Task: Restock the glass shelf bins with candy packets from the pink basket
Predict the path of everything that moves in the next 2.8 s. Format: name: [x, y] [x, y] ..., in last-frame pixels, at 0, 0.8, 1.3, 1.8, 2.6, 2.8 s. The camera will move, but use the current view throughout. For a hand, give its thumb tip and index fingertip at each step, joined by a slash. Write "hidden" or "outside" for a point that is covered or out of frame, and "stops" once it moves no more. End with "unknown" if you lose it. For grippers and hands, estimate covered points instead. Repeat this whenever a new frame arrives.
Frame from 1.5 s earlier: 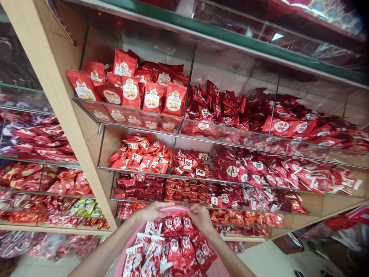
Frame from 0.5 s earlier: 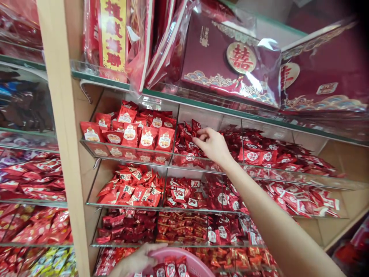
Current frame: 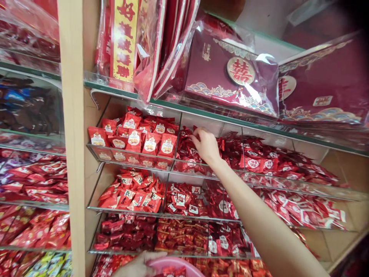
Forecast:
pink plastic basket: [172, 269] outside outside outside outside outside
red candy packet with white round label: [195, 133] [173, 267] outside stops
left hand: outside/[168, 255] outside/[168, 255] [163, 260]/[169, 257] [163, 261]/[169, 255] [162, 267]/[168, 254] [162, 268]/[168, 255]
right hand: [193, 136]/[193, 139] [176, 253]/[178, 257] [165, 270]/[161, 276] [172, 248]/[166, 250] [189, 151]/[196, 148] [194, 144]/[201, 143]

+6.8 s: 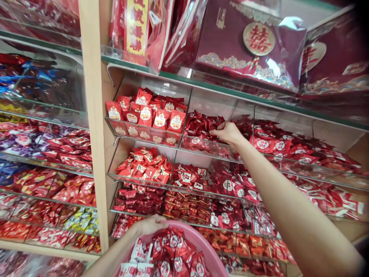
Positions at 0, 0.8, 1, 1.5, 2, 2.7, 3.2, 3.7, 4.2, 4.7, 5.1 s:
pink plastic basket: [171, 252] [169, 276] [167, 276] outside [167, 276] [166, 275] outside outside outside outside [168, 270]
red candy packet with white round label: [220, 127] [233, 119] [224, 162] [190, 244] [190, 245] [189, 245] hidden hidden hidden hidden hidden
right hand: [209, 133]/[217, 131] [236, 117]/[242, 116] [219, 167]/[230, 163] [192, 244]/[192, 242] [192, 247]/[192, 244] [195, 246]/[194, 244] unknown

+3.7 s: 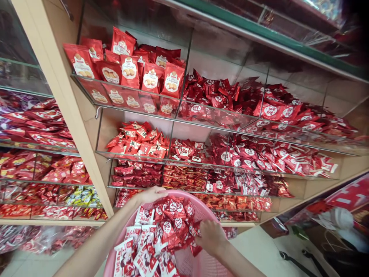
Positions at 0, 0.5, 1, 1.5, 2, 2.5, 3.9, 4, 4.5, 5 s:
pink plastic basket: [169, 239] [168, 239] [169, 239] [170, 229] [171, 217] [171, 216] [167, 227] [168, 230] [168, 236] [168, 240]
red candy packet with white round label: hidden hidden hidden hidden hidden [220, 93] [186, 193] [184, 196] [184, 203] [189, 211]
right hand: [199, 234]/[200, 231] [196, 228]/[198, 227] [200, 225]/[198, 220] [198, 227]/[198, 214] [212, 153]/[217, 160] [209, 105]/[217, 97] [189, 186]/[181, 186] [185, 189]/[177, 190] [183, 195]/[179, 195] [192, 193]/[194, 192]

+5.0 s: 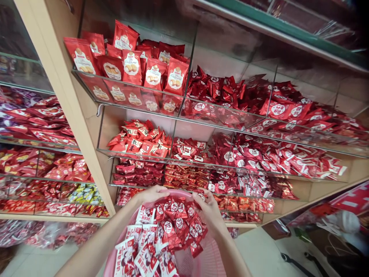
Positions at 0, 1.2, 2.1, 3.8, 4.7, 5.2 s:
right hand: [194, 194]/[196, 192] [169, 238]/[173, 241] [186, 225]/[192, 236] [202, 227]/[203, 233] [197, 213]/[191, 204] [200, 215]/[197, 217]

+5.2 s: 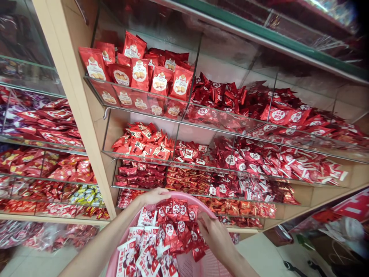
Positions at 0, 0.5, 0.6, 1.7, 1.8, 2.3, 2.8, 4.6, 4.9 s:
pink plastic basket: [171, 240] [174, 226] [175, 222] [173, 237] [173, 238] [173, 239] [173, 239] [173, 243] [173, 243]
red candy packet with white round label: hidden hidden hidden [248, 97] [251, 129] [208, 222] [207, 216] hidden [205, 230]
right hand: [202, 219]/[199, 221] [239, 109]/[236, 109] [224, 97]/[225, 101] [263, 90]/[267, 94] [262, 126]/[264, 130] [208, 209]/[212, 213] [208, 203]/[208, 209] unknown

